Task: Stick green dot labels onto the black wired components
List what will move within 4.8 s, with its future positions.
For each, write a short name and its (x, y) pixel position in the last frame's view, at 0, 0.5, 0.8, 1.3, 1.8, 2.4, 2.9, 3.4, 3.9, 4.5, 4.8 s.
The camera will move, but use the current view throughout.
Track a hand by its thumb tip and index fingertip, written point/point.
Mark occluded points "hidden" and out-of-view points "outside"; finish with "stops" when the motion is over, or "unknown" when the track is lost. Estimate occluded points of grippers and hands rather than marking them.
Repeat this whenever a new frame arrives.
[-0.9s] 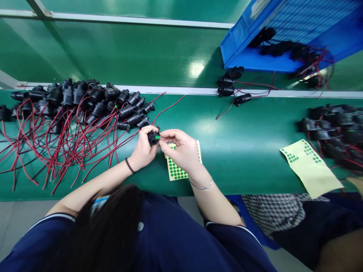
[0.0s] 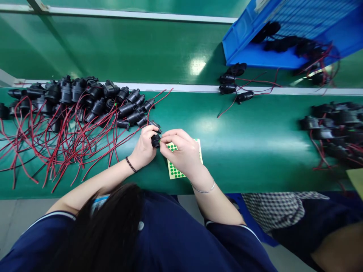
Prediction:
black component with red wires: (155, 140) (156, 140) (156, 141) (157, 142) (152, 136) (124, 114) (25, 87) (119, 99) stops
black component with red wires: (227, 88) (227, 88) (227, 88) (227, 88) (227, 88) (227, 88) (227, 88) (227, 88) (218, 89) (157, 122) (163, 131)
left hand: (157, 140)/(159, 135) (158, 139)/(157, 134) (159, 140)/(159, 135) (158, 140)/(159, 137) (155, 137)/(152, 133) (138, 115)/(129, 108) (41, 102)/(18, 79) (123, 106)/(116, 95) (140, 123)/(141, 109) (167, 128)/(160, 117) (171, 137)/(165, 125)
right hand: (164, 141)/(160, 144) (165, 140)/(160, 141) (164, 141)/(159, 144) (164, 142)/(161, 143) (161, 141)/(156, 135) (177, 132)/(178, 117) (190, 126)/(189, 119) (240, 97)/(237, 96) (216, 94)/(213, 87) (177, 125)/(178, 126) (182, 143)/(178, 141)

